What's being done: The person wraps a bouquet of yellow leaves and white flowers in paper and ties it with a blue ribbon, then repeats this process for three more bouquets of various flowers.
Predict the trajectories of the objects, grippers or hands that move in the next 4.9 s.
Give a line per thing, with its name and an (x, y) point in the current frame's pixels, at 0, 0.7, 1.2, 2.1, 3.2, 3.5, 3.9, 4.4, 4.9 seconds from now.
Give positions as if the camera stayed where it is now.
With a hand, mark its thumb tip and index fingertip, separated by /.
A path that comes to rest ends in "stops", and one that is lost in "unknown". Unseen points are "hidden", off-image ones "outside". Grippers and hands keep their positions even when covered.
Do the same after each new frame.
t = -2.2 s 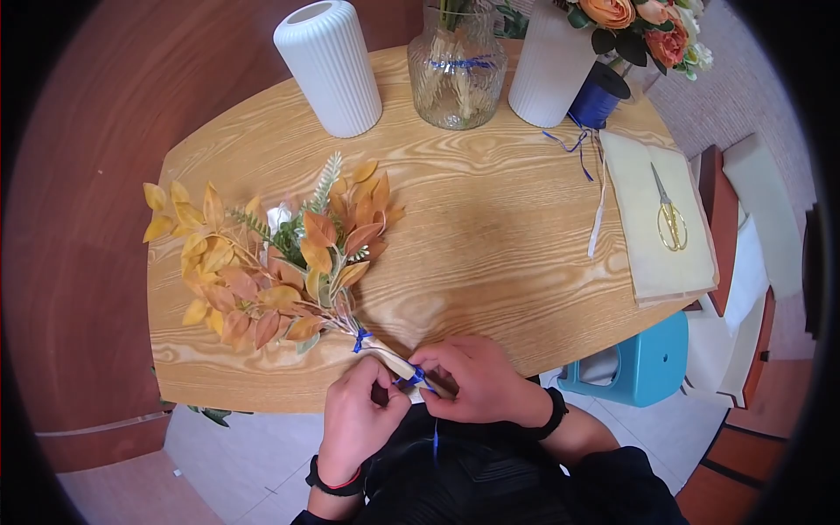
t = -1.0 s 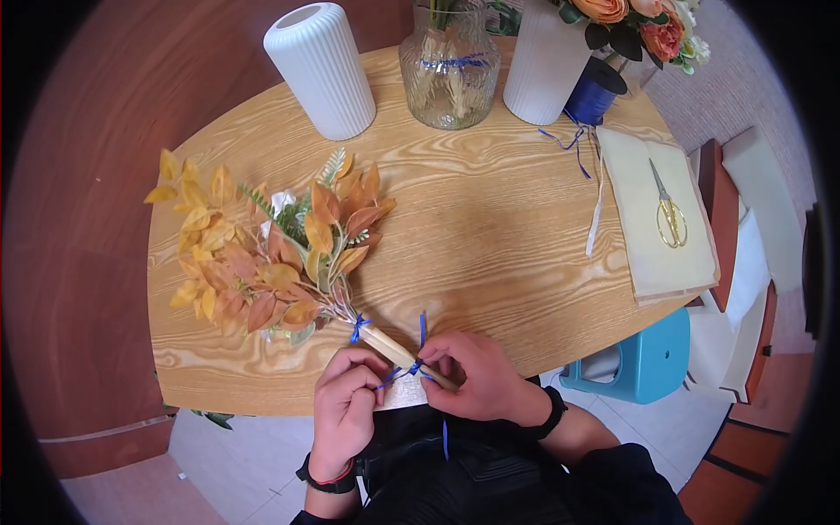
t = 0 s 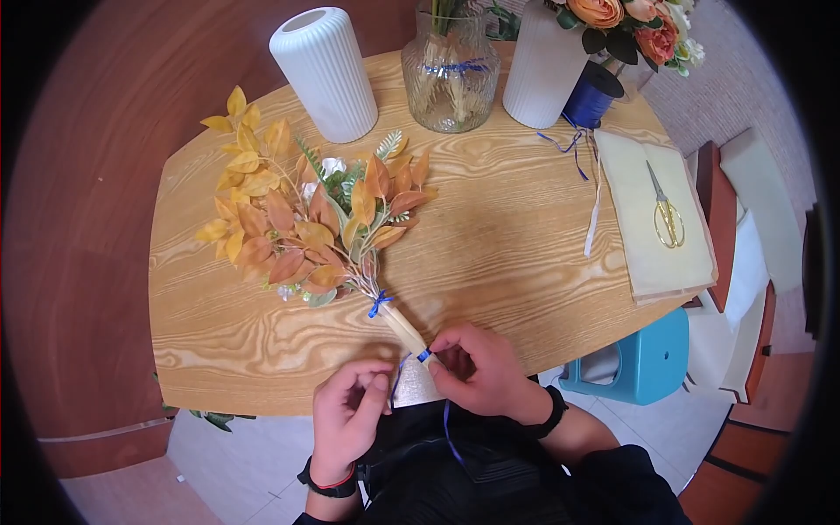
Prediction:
beige wrapping paper sheet: (415, 345) (414, 364) (415, 364) (416, 363) (415, 366) (413, 369) (410, 370) (408, 371) (401, 376)
blue ribbon piece: (423, 356) (415, 364) (411, 361) (414, 361) (413, 362) (412, 367) (411, 366) (408, 370) (403, 380)
left hand: (383, 380)/(389, 368) (409, 383)/(409, 367) (406, 382)/(409, 363) (411, 381)/(414, 386) (417, 386)/(418, 378) (414, 384)/(413, 367) (412, 381)/(405, 352) (412, 380)/(409, 362) (397, 369)/(398, 374)
right hand: (434, 367)/(439, 350) (436, 372)/(431, 355) (431, 375)/(427, 351) (432, 375)/(424, 355) (430, 380)/(433, 369) (434, 378)/(435, 372) (433, 384)/(426, 374) (429, 384)/(429, 375) (433, 393)/(443, 383)

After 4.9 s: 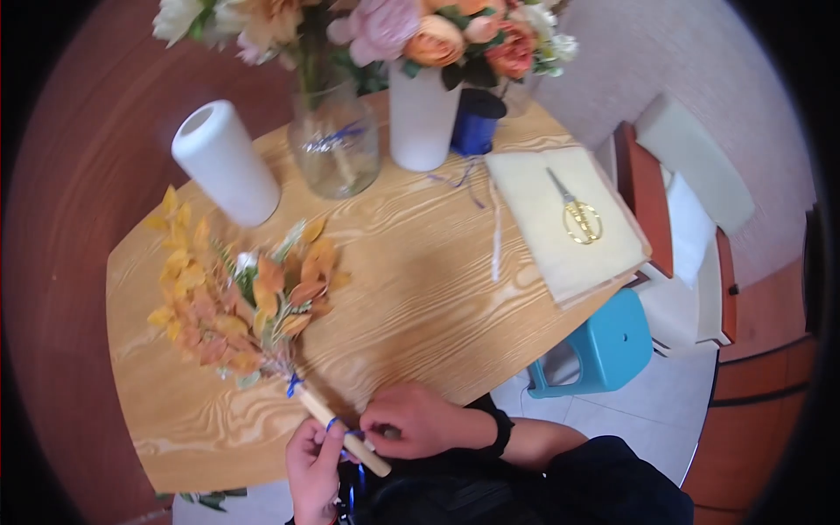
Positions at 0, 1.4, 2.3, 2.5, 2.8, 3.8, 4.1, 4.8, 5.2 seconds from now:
bouquet of yellow leaves with white and pink flowers: (249, 310) (236, 315) (264, 339) (266, 337) (274, 342) (278, 340) (268, 337) (197, 379) (186, 368)
beige wrapping paper sheet: (341, 430) (337, 425) (366, 452) (360, 461) (372, 476) (370, 478) (363, 474) (331, 447) (319, 439)
blue ribbon piece: (344, 433) (449, 197) stops
left hand: (335, 425)/(339, 429) (335, 426)/(312, 399) (316, 411)/(335, 404) (318, 415)/(337, 408) (328, 427)/(344, 424) (328, 429)/(343, 427) (318, 427)/(332, 422) (275, 431)/(287, 423) (255, 425)/(267, 413)
right hand: (372, 440)/(378, 430) (428, 279)/(427, 257) (383, 482)/(404, 460) (363, 465)/(386, 451) (337, 437)/(358, 437) (344, 449)/(360, 442) (348, 475)/(365, 462) (347, 464)/(372, 462) (344, 456)/(366, 452)

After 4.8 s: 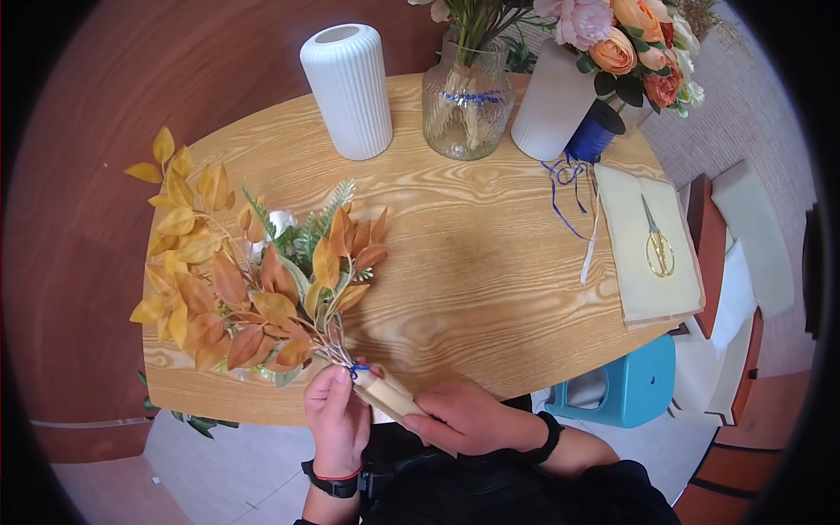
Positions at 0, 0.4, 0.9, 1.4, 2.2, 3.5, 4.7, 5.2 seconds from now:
bouquet of yellow leaves with white and pink flowers: (265, 295) (256, 280) (230, 290) (222, 292) (211, 299) (206, 310) (191, 313) (193, 297)
beige wrapping paper sheet: (394, 403) (383, 391) (372, 389) (369, 390) (366, 391) (364, 395) (365, 400) (358, 398)
left hand: (339, 373)/(355, 367) (317, 361)/(335, 351) (292, 356)/(309, 344) (281, 357)/(301, 345) (268, 354)/(284, 342) (251, 346)/(269, 349) (223, 347)/(235, 343) (229, 348)/(242, 339)
right hand: (409, 424)/(429, 427) (408, 415)/(426, 416) (409, 409)/(428, 411) (409, 410)/(429, 410) (412, 409)/(435, 413) (420, 404)/(440, 413) (422, 407)/(445, 412) (422, 418)/(443, 418)

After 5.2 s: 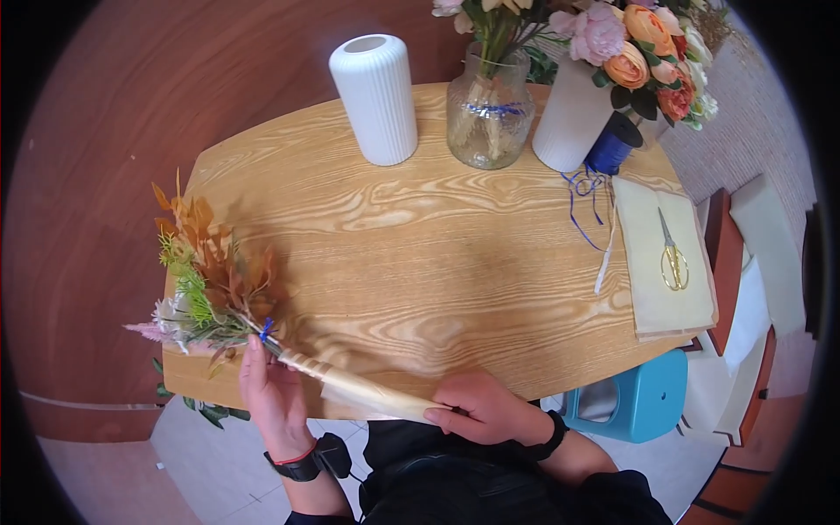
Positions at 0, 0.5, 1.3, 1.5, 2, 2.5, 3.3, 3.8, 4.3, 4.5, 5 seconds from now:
bouquet of yellow leaves with white and pink flowers: (217, 289) (217, 280) (146, 308) (128, 330) (211, 284) (316, 263) (319, 249) stops
beige wrapping paper sheet: (370, 394) (368, 394) (367, 403) (367, 402) (383, 376) (395, 365) (392, 350) (423, 379) (426, 395) (421, 396) (403, 399)
left hand: (249, 339)/(261, 331) (266, 347)/(282, 330) (191, 363)/(196, 334) (173, 372)/(175, 346) (231, 351)/(246, 339) (338, 357)/(326, 323) (412, 375)/(414, 358) (439, 396)/(437, 371) (437, 418)/(439, 377) (429, 419)/(435, 379) (399, 411)/(399, 366)
right hand: (430, 417)/(451, 418) (425, 426)/(442, 420) (429, 425)/(453, 418) (430, 423)/(454, 416) (444, 406)/(456, 402) (456, 398)/(473, 391) (447, 406)/(447, 391) (443, 435)/(439, 393) (440, 409)/(448, 409) (437, 409)/(446, 409) (443, 405)/(452, 406)

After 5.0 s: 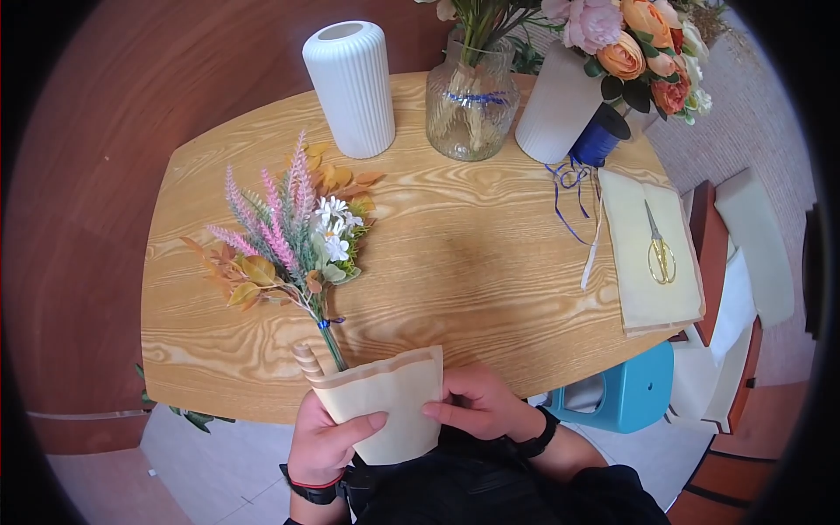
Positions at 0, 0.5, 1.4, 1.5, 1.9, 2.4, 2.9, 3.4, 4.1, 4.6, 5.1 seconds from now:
beige wrapping paper sheet: (386, 407) (363, 411) (338, 422) (338, 422) (343, 423) (416, 400) (419, 392) (421, 394) (489, 361) (499, 358) (504, 371)
left hand: (382, 420)/(380, 373) (334, 418)/(328, 377) (260, 410)/(237, 419) (256, 410)/(235, 418) (241, 406)/(222, 412) (289, 389)/(290, 382) (286, 419)/(281, 400) (303, 412)/(290, 394) (374, 382)/(349, 376) (397, 387)/(400, 372) (411, 437)/(412, 374)
right hand: (427, 411)/(437, 411) (426, 411)/(444, 413) (424, 412)/(446, 414) (424, 412)/(446, 414) (427, 411)/(447, 413) (468, 361)/(470, 379) (489, 338)/(488, 353) (513, 340)/(507, 345) (606, 319)/(601, 333) (617, 323)/(612, 338) (619, 321)/(610, 334)

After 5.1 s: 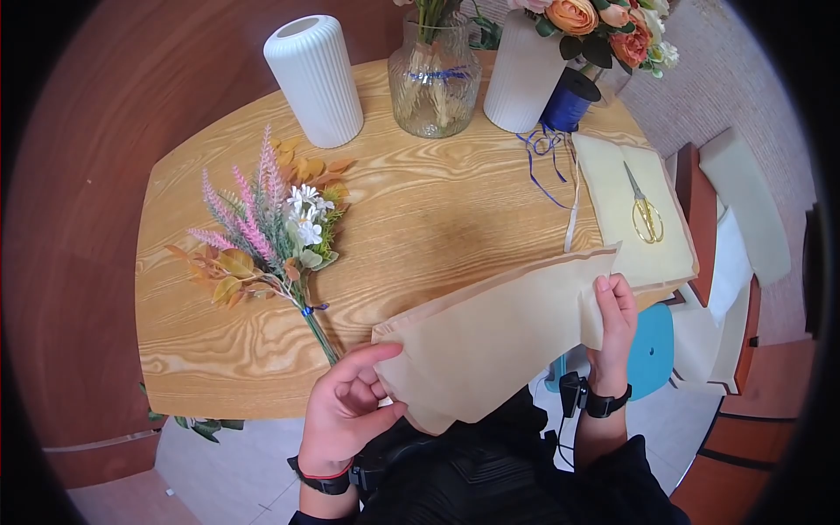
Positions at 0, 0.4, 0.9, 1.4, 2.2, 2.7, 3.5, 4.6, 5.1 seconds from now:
beige wrapping paper sheet: (492, 339) (507, 330) (477, 328) (488, 290) (517, 281) (474, 296) (469, 302) stops
left hand: (403, 413)/(395, 347) (391, 388)/(343, 319) (386, 381)/(396, 384) (421, 381)/(433, 369) (416, 365)/(417, 338) (420, 366)/(407, 326) (389, 352)/(379, 324) (373, 348)/(370, 331) (374, 357)/(379, 330)
right hand: (606, 278)/(599, 293) (594, 284)/(589, 281) (584, 290)/(574, 286) (440, 386)/(425, 353) (485, 321)/(487, 276) (443, 365)/(443, 308) (439, 363)/(443, 309) unknown

